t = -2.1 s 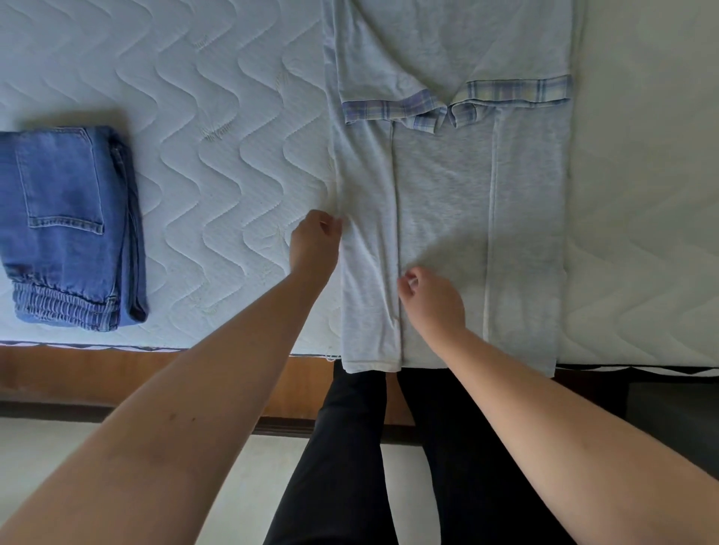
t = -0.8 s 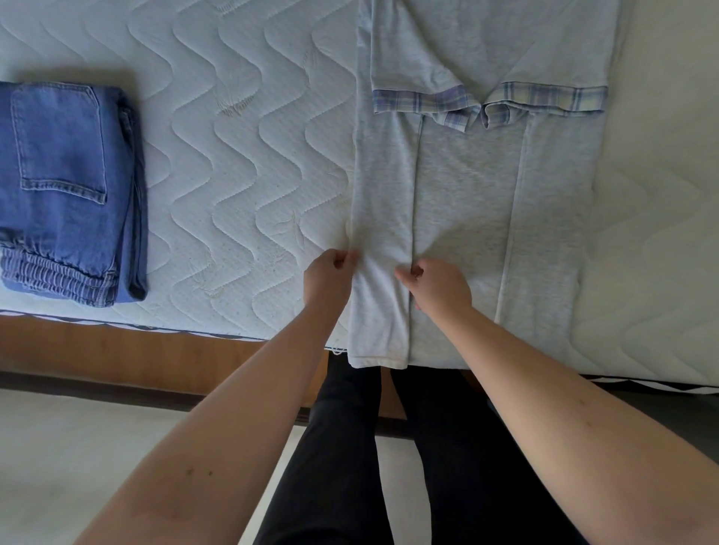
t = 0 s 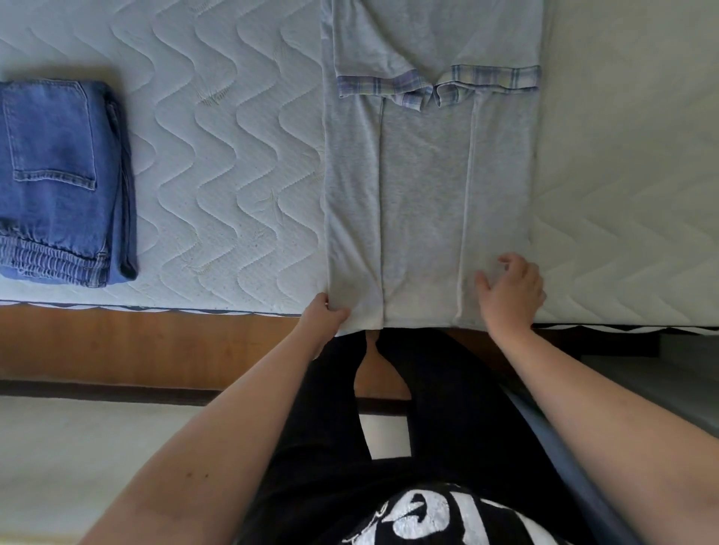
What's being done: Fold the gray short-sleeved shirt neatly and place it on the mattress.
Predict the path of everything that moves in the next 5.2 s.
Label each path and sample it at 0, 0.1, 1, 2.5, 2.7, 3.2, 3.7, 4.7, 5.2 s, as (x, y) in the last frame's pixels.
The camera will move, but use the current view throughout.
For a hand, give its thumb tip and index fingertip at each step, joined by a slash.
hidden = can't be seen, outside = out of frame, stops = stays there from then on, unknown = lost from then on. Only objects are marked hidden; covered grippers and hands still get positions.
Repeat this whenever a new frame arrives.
gray short-sleeved shirt with plaid collar: (430, 129) (430, 133) (452, 166) (493, 154) (504, 112) (460, 105) (435, 125) (427, 136) (432, 107)
left hand: (348, 308)/(339, 300) (349, 314)/(342, 310) (344, 351)/(346, 321) (378, 229)/(400, 229) (382, 174)/(399, 176) (379, 64)/(392, 69) (375, 22)/(377, 21) (388, 47)/(379, 31) (388, 12)/(392, 4)
right hand: (479, 275)/(502, 264) (502, 292)/(533, 287) (541, 362)/(534, 330) (627, 271)/(589, 257) (631, 205)/(597, 200) (562, 80)/(548, 75) (533, 39)/(528, 36) (485, 57)/(504, 40) (510, 25)/(529, 16)

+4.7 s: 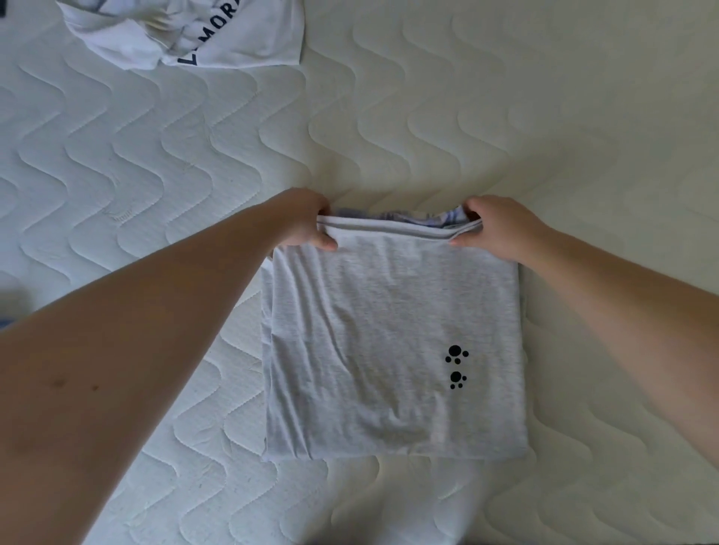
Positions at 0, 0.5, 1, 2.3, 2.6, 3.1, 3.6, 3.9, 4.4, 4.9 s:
gray short-sleeved shirt with plaid collar: (393, 337) (393, 336) (405, 117) (373, 271) (369, 270) (354, 283) (367, 275) (371, 271) (374, 264) (374, 266)
left hand: (337, 246)/(325, 225) (326, 243)/(333, 223) (140, 114)/(185, 86) (265, 337)/(251, 335) (255, 331)/(257, 341) (246, 338)/(255, 347) (270, 335)/(278, 351) (279, 340)/(277, 337) (354, 338)/(353, 315) (357, 345)/(366, 317)
right hand: (449, 241)/(468, 224) (473, 241)/(493, 234) (661, 114)/(586, 70) (302, 363)/(301, 340) (298, 341)/(305, 340) (314, 330)/(322, 338) (310, 358)/(306, 352) (355, 350)/(345, 332) (385, 330)/(390, 312) (411, 320)/(415, 321)

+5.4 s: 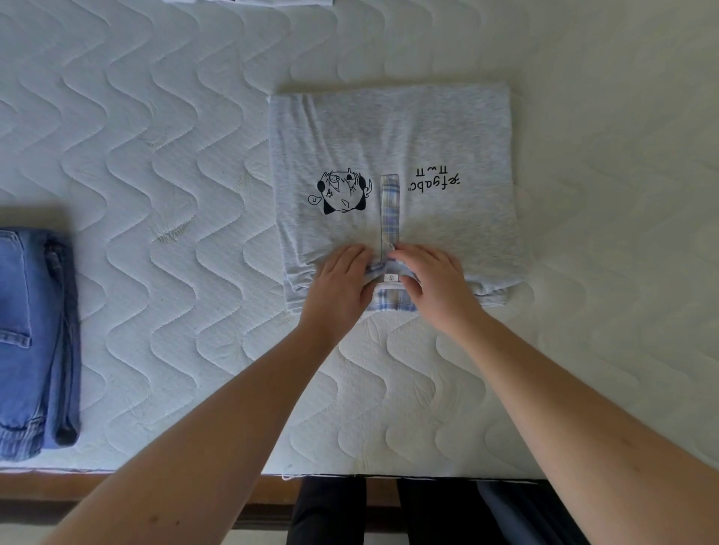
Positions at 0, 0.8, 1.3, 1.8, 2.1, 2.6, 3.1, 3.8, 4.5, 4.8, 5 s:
gray short-sleeved shirt with plaid collar: (395, 194) (395, 199) (395, 198) (398, 198) (398, 198) (397, 200) (394, 200) (396, 208) stops
left hand: (374, 281)/(364, 257) (357, 264)/(359, 259) (385, 249)/(376, 232) (361, 268)/(337, 246) (350, 303)/(332, 291) (340, 298)/(342, 291) (318, 262)/(306, 270) (290, 285)/(292, 300) (304, 270)/(293, 276) (286, 272)/(291, 279) (290, 265)/(296, 287)
right hand: (404, 275)/(391, 251) (422, 260)/(432, 249) (428, 257)/(425, 233) (394, 269)/(399, 256) (376, 251)/(387, 256) (408, 250)/(420, 244) (495, 254)/(502, 276) (489, 288)/(508, 284) (500, 269)/(493, 279) (496, 281)/(488, 287) (491, 280)/(503, 299)

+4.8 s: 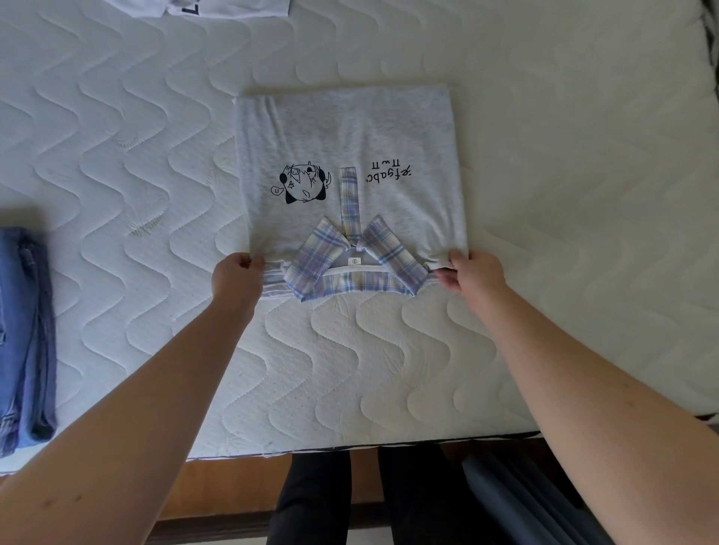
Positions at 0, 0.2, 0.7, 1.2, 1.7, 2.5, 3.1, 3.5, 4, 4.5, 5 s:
gray short-sleeved shirt with plaid collar: (351, 189) (351, 188) (351, 187) (351, 193) (350, 203) (329, 262) (309, 269) (309, 269) (314, 270) (309, 281) (304, 283)
left hand: (257, 255)/(261, 262) (259, 248)/(267, 269) (262, 259)/(259, 279) (264, 262)/(259, 263) (262, 266)/(262, 276) (217, 237)/(223, 232) (172, 261)/(170, 245) (187, 308)/(182, 297) (269, 382)/(262, 384) (338, 395)/(329, 410) (323, 371)/(321, 366)
right hand: (452, 252)/(445, 259) (447, 251)/(458, 267) (453, 244)/(472, 245) (445, 249)/(457, 254) (453, 262)/(457, 277) (347, 386)/(353, 393) (308, 323)/(313, 331) (244, 260)/(237, 250) (227, 240)/(201, 214) (245, 247)/(228, 214) (250, 243)/(251, 213)

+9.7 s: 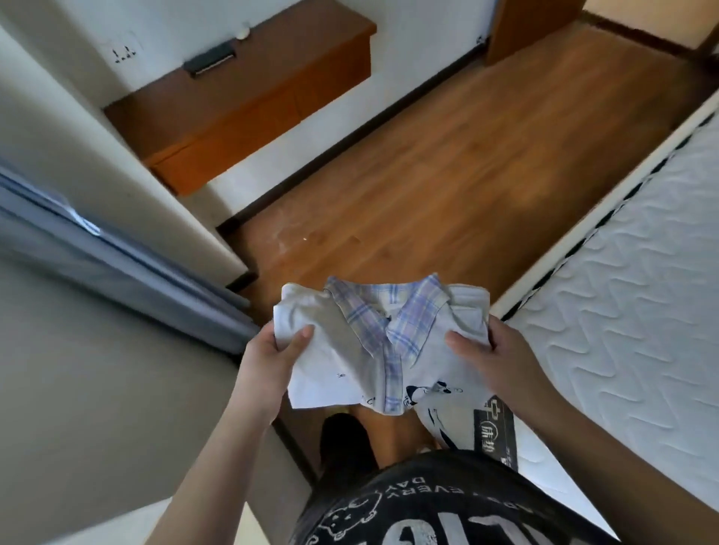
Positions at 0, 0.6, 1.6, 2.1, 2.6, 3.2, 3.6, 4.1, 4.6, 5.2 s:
gray short-sleeved shirt with plaid collar: (384, 346) (447, 260) (601, 378) (575, 377) (563, 418) (553, 442) (571, 461) (597, 489) stops
left hand: (312, 327)/(312, 325) (430, 207)/(434, 204) (630, 326)/(638, 328) (629, 358)/(642, 365) (619, 398)/(630, 406) (652, 459)/(647, 455) (668, 465)/(684, 476) (682, 487)/(672, 475) (615, 423)/(611, 417) (590, 393)/(595, 390)
right hand: (448, 334)/(448, 323) (485, 300)/(490, 301) (595, 433)/(603, 442) (558, 427)/(552, 432) (540, 472)/(539, 475) outside/(560, 540) outside outside (561, 534)/(530, 520) (524, 505)/(501, 495)

